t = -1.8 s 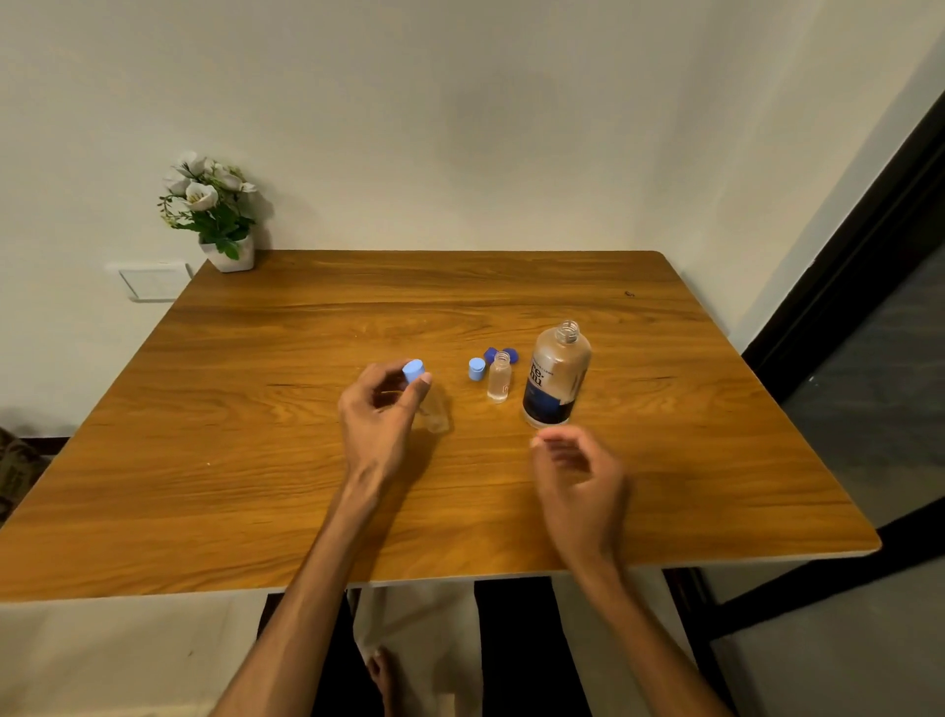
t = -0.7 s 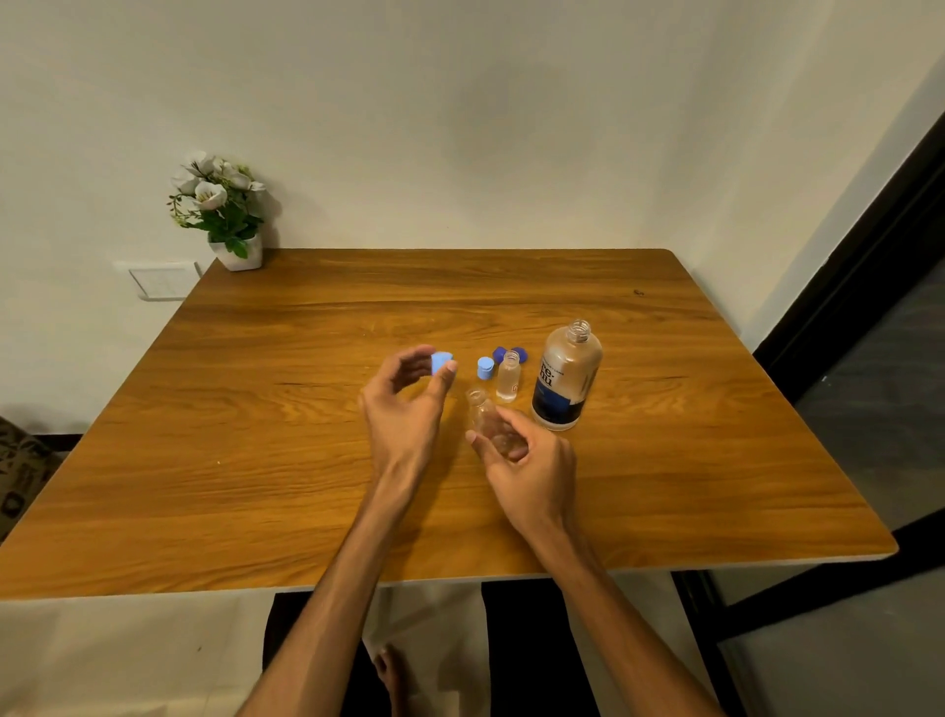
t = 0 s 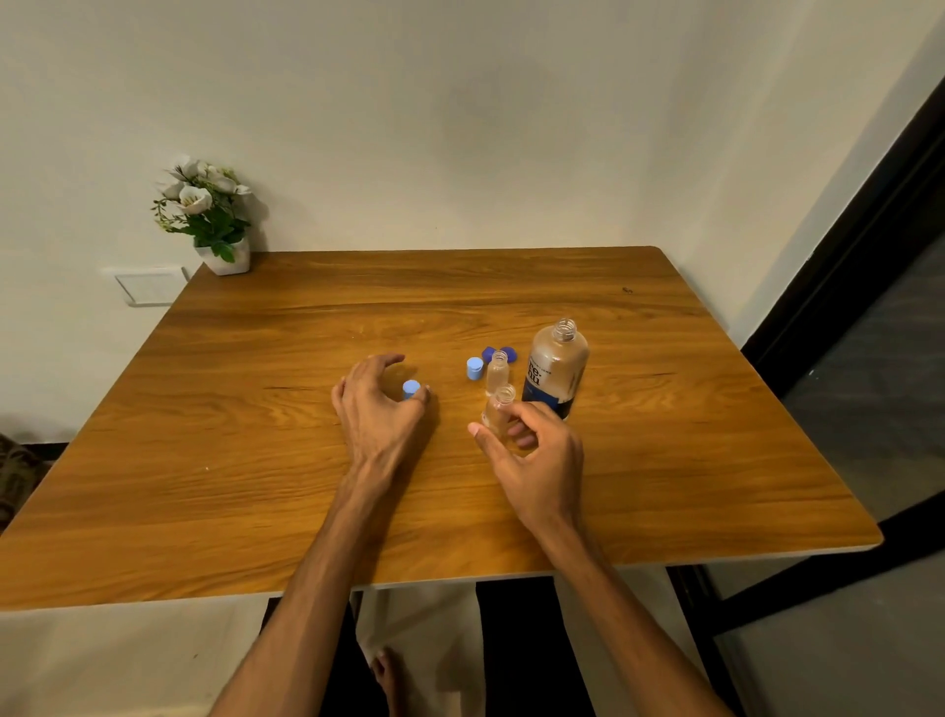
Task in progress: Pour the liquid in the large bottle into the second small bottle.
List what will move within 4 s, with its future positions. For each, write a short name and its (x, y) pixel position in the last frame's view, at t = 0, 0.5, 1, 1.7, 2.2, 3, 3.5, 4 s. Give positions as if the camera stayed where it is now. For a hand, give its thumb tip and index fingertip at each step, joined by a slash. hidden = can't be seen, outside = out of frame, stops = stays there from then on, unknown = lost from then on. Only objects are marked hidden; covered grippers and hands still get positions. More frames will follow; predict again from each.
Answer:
large clear bottle with blue label: (555, 371) (555, 371) (551, 368) (542, 329) (538, 323) (535, 317) stops
small clear bottle: (501, 412) (495, 404) (470, 384) (460, 379) stops
left hand: (429, 385)/(409, 362) (505, 410)/(495, 382) (496, 397)/(463, 375) (479, 388)/(450, 362) stops
right hand: (475, 425)/(495, 403) (493, 428)/(503, 389) (525, 378)/(579, 338) (540, 358)/(548, 287) (540, 346)/(537, 281) (540, 342)/(531, 277) stops

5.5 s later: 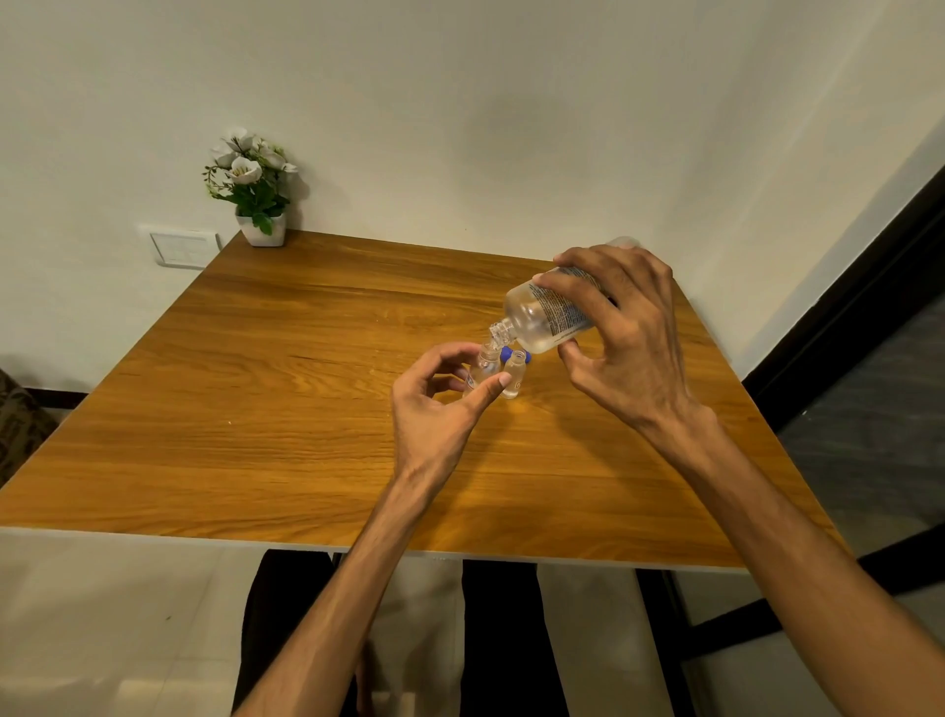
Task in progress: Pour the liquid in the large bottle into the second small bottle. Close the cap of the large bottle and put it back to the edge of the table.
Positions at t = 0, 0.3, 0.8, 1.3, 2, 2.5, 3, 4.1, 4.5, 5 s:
large clear bottle with blue label: (561, 303) (561, 304) (559, 301) (558, 298) (554, 292) (549, 288) (549, 286) (549, 377) (569, 374) (562, 383)
small clear bottle: (483, 368) (482, 369) (482, 368) (481, 369) (478, 367) (476, 366) (476, 367) (468, 381) (424, 378) (406, 380)
left hand: (504, 378)/(479, 350) (504, 378)/(479, 350) (502, 380)/(476, 350) (502, 379)/(476, 349) (500, 378)/(475, 348) (500, 376)/(476, 348) (501, 377)/(477, 348) (488, 391)/(467, 364) (443, 385)/(422, 364) (429, 388)/(410, 360)
right hand: (566, 324)/(558, 269) (564, 326)/(555, 268) (561, 324)/(552, 267) (561, 321)/(548, 266) (560, 312)/(542, 263) (558, 307)/(536, 262) (559, 301)/(535, 259) (523, 396)/(564, 350) (546, 375)/(594, 347) (538, 391)/(582, 361)

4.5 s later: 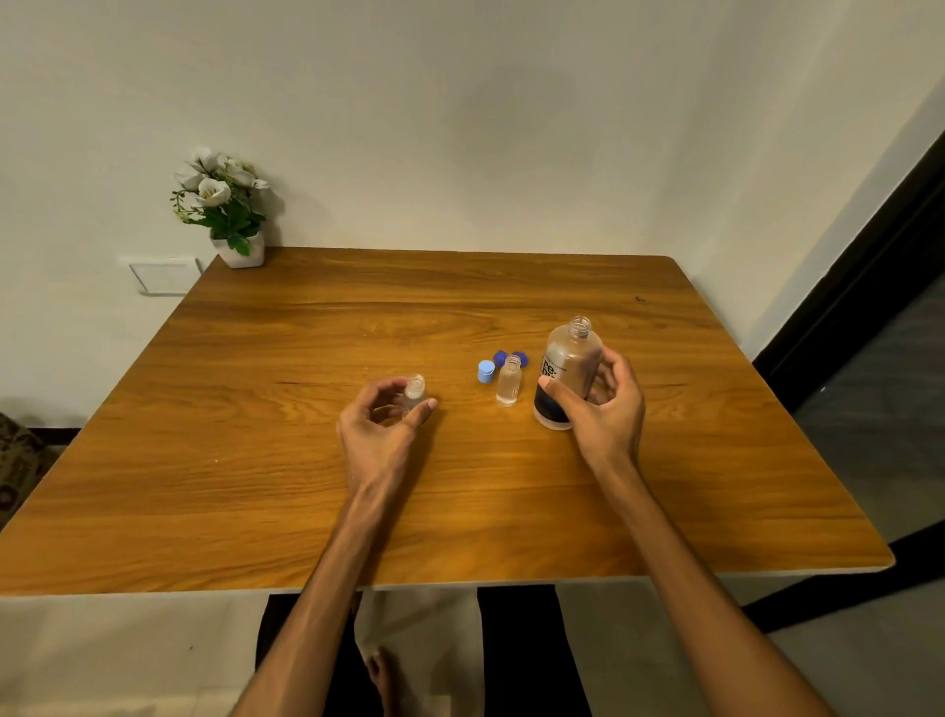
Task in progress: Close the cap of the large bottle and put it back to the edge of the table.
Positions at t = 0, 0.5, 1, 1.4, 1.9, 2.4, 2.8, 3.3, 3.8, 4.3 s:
large clear bottle with blue label: (567, 377) (560, 388) (560, 390) (564, 386) (566, 385) (565, 387) (540, 398) (530, 400) (520, 394) (519, 401)
dark blue flip cap: (509, 358) (509, 358) (509, 358) (509, 358) (508, 355) (472, 284) (489, 351) (480, 341) (479, 350) (461, 352)
small clear bottle: (413, 396) (394, 401) stops
left hand: (435, 402)/(411, 381) (419, 407)/(396, 379) (399, 386)/(396, 371) (497, 365)/(513, 336) (502, 366)/(509, 355) (488, 296)/(468, 265) (507, 363)/(489, 337) (475, 333)/(480, 328) (468, 333)/(480, 341) (470, 349)/(465, 337)
right hand: (542, 382)/(591, 346) (535, 399)/(580, 362) (536, 405)/(579, 364) (540, 401)/(582, 357) (547, 399)/(584, 351) (547, 398)/(586, 357) (518, 414)/(556, 365) (505, 422)/(544, 363) (495, 423)/(534, 357) (492, 428)/(530, 361)

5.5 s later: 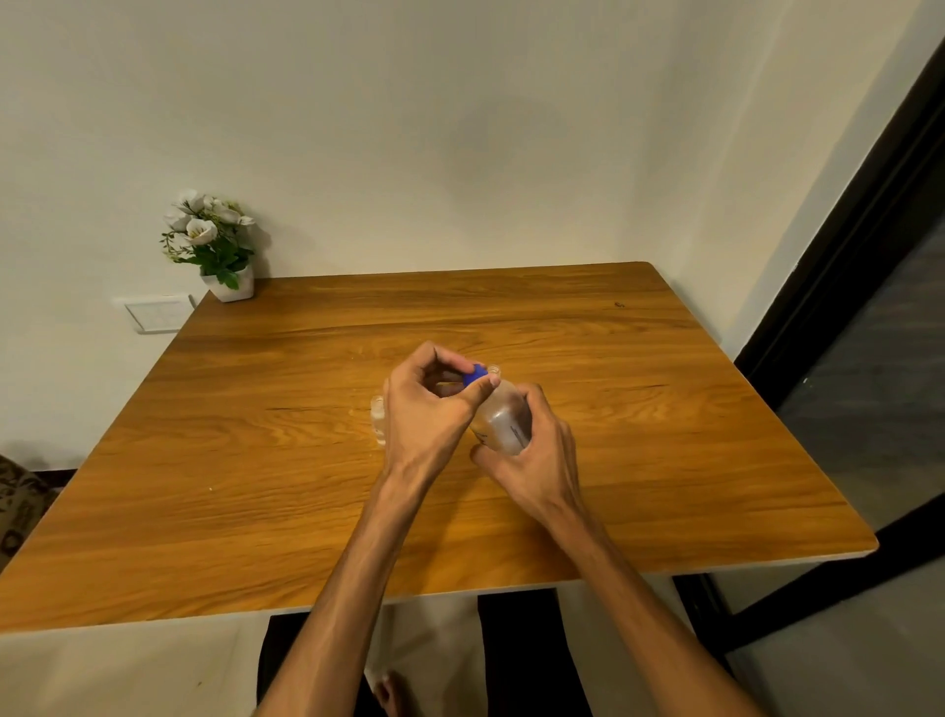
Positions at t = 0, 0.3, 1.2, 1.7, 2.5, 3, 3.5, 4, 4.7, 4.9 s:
large clear bottle with blue label: (503, 423) (496, 431) (492, 467) (477, 459) (506, 470) (502, 436) (502, 420) (503, 445) (449, 327) (388, 276)
dark blue flip cap: (475, 375) hidden hidden hidden (474, 400) (462, 393) (454, 384) (454, 392) (451, 245) (391, 201)
left hand: (492, 376)/(470, 368) (481, 380)/(497, 384) (492, 407)/(505, 418) (461, 415)/(486, 410) (489, 415)/(494, 409) (489, 391)/(491, 395) (475, 378)/(474, 384) (473, 383)/(477, 386) (387, 353)/(393, 339) (337, 337)/(343, 327)
right hand: (473, 450)/(500, 399) (465, 456)/(486, 392) (459, 478)/(474, 413) (456, 485)/(451, 407) (478, 489)/(470, 446) (470, 466)/(474, 401) (478, 441)/(493, 379) (469, 473)/(469, 421) (422, 326)/(452, 285) (377, 279)/(400, 244)

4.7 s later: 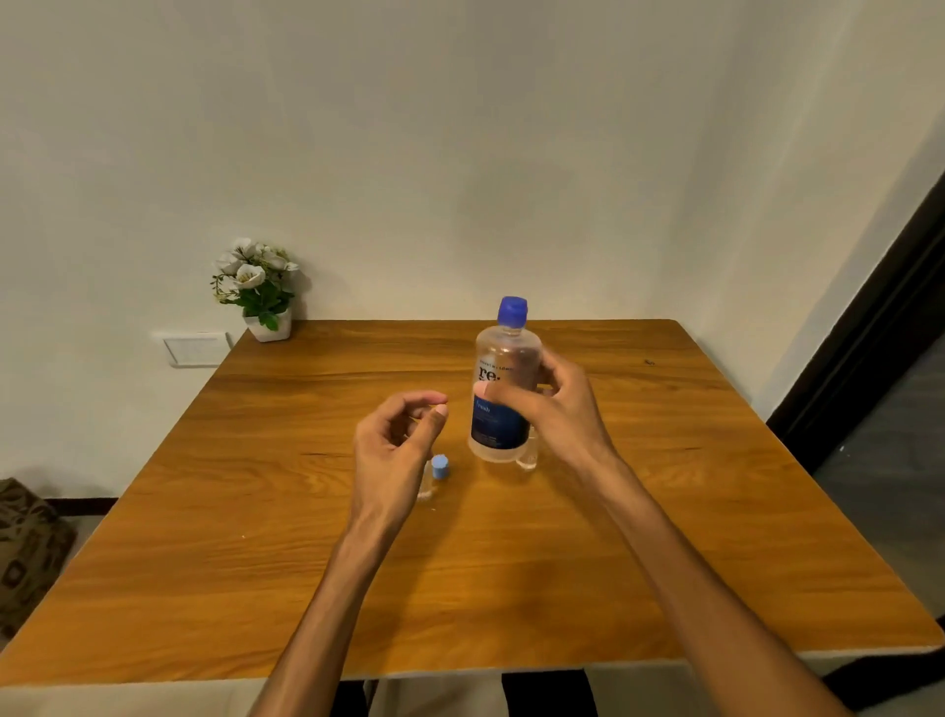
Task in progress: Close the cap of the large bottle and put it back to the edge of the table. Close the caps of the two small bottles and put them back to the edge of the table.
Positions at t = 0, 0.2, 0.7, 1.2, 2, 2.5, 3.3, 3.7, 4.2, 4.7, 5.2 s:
large clear bottle with blue label: (503, 387) (438, 332) (343, 298) stops
dark blue flip cap: (512, 310) (447, 263) (345, 257) (326, 259) stops
small clear bottle: (527, 454) (527, 454) (527, 454) (527, 454) (527, 454) (535, 441) (570, 467) (566, 477) (563, 481) (556, 489) (542, 486)
small light blue cap: (500, 424) (500, 424) (500, 424) (500, 424) (500, 424) (517, 427) (555, 434) (558, 445) (551, 449) (547, 455) (543, 462)
left hand: (436, 408)/(442, 395) (384, 388)/(391, 379) (352, 366)/(357, 356) (350, 361)/(354, 350) (457, 386)/(467, 379) (504, 423)/(499, 407) (569, 431)/(544, 438) (567, 451)/(582, 447) (563, 453)/(549, 440) (554, 469)/(550, 462) (480, 452)/(475, 429)
right hand: (475, 385)/(501, 344) (427, 334)/(449, 301) (332, 301)/(358, 279) (325, 313)/(355, 280) (541, 412)/(544, 391) (514, 455)/(529, 430) (547, 471)/(565, 453) (543, 478)/(558, 461) (546, 484)/(557, 462) (538, 500)/(538, 472) (517, 511)/(544, 462)

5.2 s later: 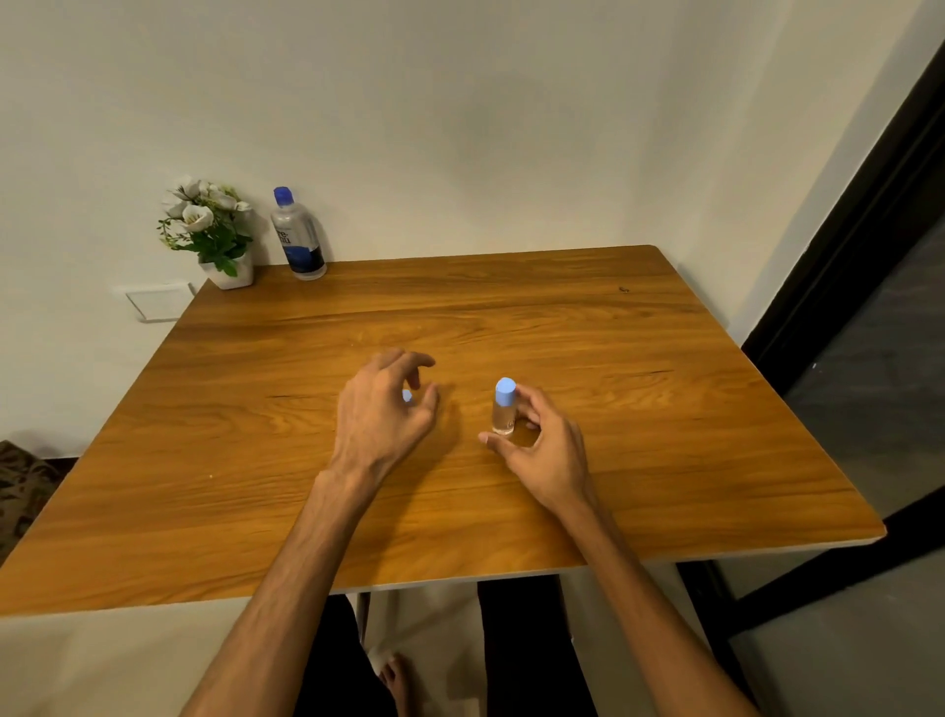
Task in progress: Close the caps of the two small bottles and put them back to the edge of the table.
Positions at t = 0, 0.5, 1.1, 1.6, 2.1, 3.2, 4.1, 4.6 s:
small clear bottle: (382, 408) (382, 408) (400, 423) (430, 425) (443, 435) hidden (435, 426) (365, 307)
small light blue cap: (406, 395) (406, 395) (414, 393) (421, 392) (423, 406) (432, 406) (435, 402) (362, 285)
small clear bottle: (503, 414) (504, 415) (504, 415) (504, 415) (504, 415) (504, 415) (504, 414) (401, 303)
small light blue cap: (505, 390) (506, 390) (506, 390) (506, 390) (506, 390) (506, 390) (505, 390) (398, 283)
left hand: (436, 382)/(432, 361) (397, 372)/(388, 368) (416, 385)/(399, 378) (434, 404)/(424, 402) (429, 421)/(450, 422) (455, 411)/(446, 397) (449, 430)/(436, 411) (372, 306)/(362, 301)
right hand: (480, 439)/(508, 392) (383, 444)/(409, 413) (389, 424)/(406, 420) (412, 423)/(430, 411) (433, 432)/(435, 425) (438, 438)/(439, 434) (490, 421)/(518, 395) (383, 304)/(400, 293)

